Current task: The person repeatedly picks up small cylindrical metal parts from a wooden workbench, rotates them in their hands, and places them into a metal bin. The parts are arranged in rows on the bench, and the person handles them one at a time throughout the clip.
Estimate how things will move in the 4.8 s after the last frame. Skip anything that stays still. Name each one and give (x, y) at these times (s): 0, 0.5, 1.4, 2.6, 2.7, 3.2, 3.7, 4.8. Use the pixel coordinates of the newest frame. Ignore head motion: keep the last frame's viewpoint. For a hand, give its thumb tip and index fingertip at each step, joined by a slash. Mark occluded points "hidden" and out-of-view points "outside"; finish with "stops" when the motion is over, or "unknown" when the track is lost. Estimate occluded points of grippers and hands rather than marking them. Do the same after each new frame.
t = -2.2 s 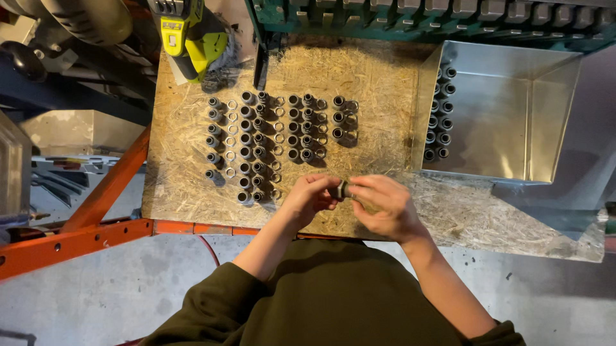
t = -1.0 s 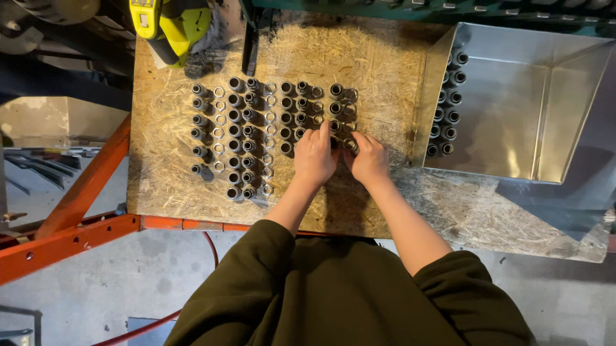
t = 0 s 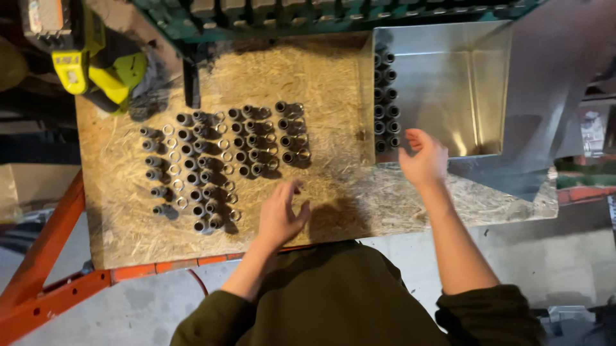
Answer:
gray cylindrical threaded fitting: (394, 141) (402, 143) (276, 219) (269, 230) (267, 227) (269, 227) (273, 225) (275, 225)
left hand: (308, 205)/(302, 183) (318, 210)/(316, 190) (285, 224)/(276, 203) (285, 233)/(274, 207) (284, 229)/(274, 205) (284, 230)/(275, 205) (287, 227)/(278, 203) (288, 227)/(280, 204)
right hand: (402, 145)/(406, 132) (388, 153)/(404, 136) (292, 213)/(291, 194) (280, 232)/(279, 213) (280, 236)/(277, 212) (282, 231)/(277, 211) (284, 228)/(282, 207) (287, 230)/(286, 209)

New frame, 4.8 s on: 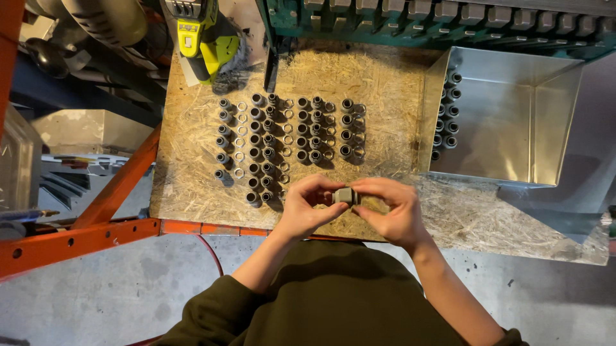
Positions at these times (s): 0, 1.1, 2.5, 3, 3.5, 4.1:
gray cylindrical threaded fitting: (344, 196) (343, 195) (348, 196) (347, 197) (346, 196) (335, 181)
thin metal lock ring: (354, 196) (354, 195) (359, 196) (361, 199) (361, 196) (379, 180)
left hand: (347, 206)/(342, 184) (347, 205)/(343, 182) (352, 207)/(346, 185) (351, 208)/(346, 186) (350, 207)/(344, 186) (342, 187)/(338, 170)
right hand: (350, 206)/(353, 186) (350, 205)/(352, 186) (359, 206)/(360, 188) (354, 211)/(357, 190) (351, 212)/(357, 182) (369, 189)/(375, 175)

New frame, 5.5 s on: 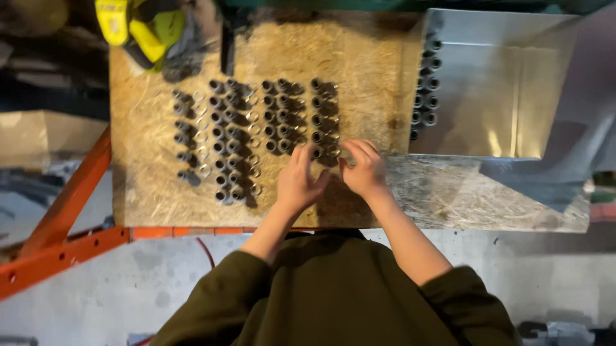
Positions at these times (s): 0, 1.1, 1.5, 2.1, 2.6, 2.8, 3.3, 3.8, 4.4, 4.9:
gray cylindrical threaded fitting: (429, 119) (419, 149) (332, 189) (304, 209) (298, 215) stops
thin metal lock ring: hidden hidden (344, 185) (320, 202) (316, 207) stops
left hand: (327, 177)/(314, 145) (333, 195)/(336, 178) (335, 198)/(331, 171) (316, 215)/(306, 192) (312, 220)/(302, 194) stops
right hand: (341, 159)/(345, 143) (411, 159)/(429, 138) (332, 199)/(340, 176) (317, 210)/(317, 194) (312, 222)/(308, 203) (310, 225)/(308, 206) (312, 217)/(312, 203) (308, 225)/(312, 192) (310, 225)/(311, 202) (309, 223)/(314, 203)

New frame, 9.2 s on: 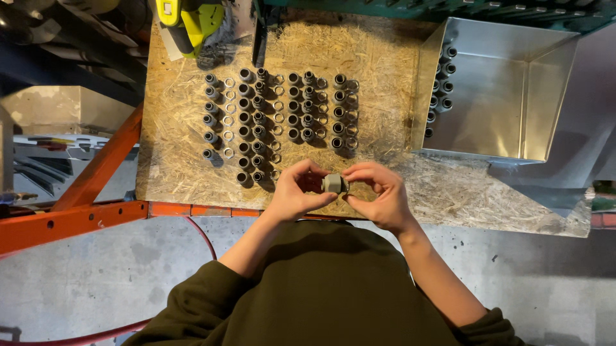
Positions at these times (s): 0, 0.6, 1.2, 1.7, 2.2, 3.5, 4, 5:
gray cylindrical threaded fitting: (332, 184) (331, 181) (330, 163) stops
thin metal lock ring: (346, 185) (350, 184) (359, 167) (350, 163) stops
gray cylindrical threaded fitting: (446, 104) (446, 104) (446, 104) (446, 104) (446, 104) (466, 112) (372, 172) (324, 192)
left hand: (335, 198)/(326, 177) (334, 197)/(324, 178) (334, 174)/(328, 161) (334, 174)/(324, 162) (336, 174)/(324, 159) (348, 193)/(349, 182) (359, 183)/(356, 162) (335, 196)/(330, 175)
right hand: (339, 197)/(344, 177) (344, 196)/(349, 180) (353, 171)/(362, 158) (343, 167)/(352, 157) (345, 167)/(353, 157) (442, 123)/(461, 106) (358, 188)/(364, 165) (340, 191)/(340, 179)

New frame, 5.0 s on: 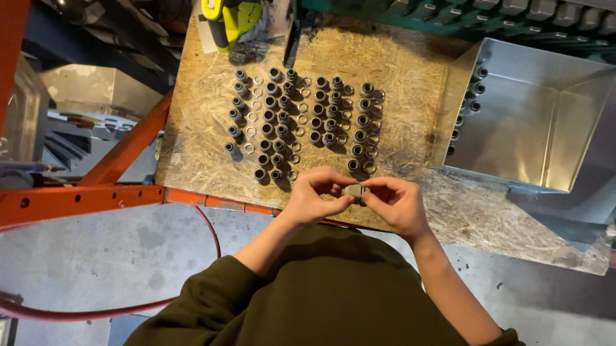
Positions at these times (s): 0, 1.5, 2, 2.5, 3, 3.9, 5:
right hand: (360, 196)/(361, 184) (352, 207)/(360, 185) (350, 208)/(357, 176) (353, 195)/(354, 183) stops

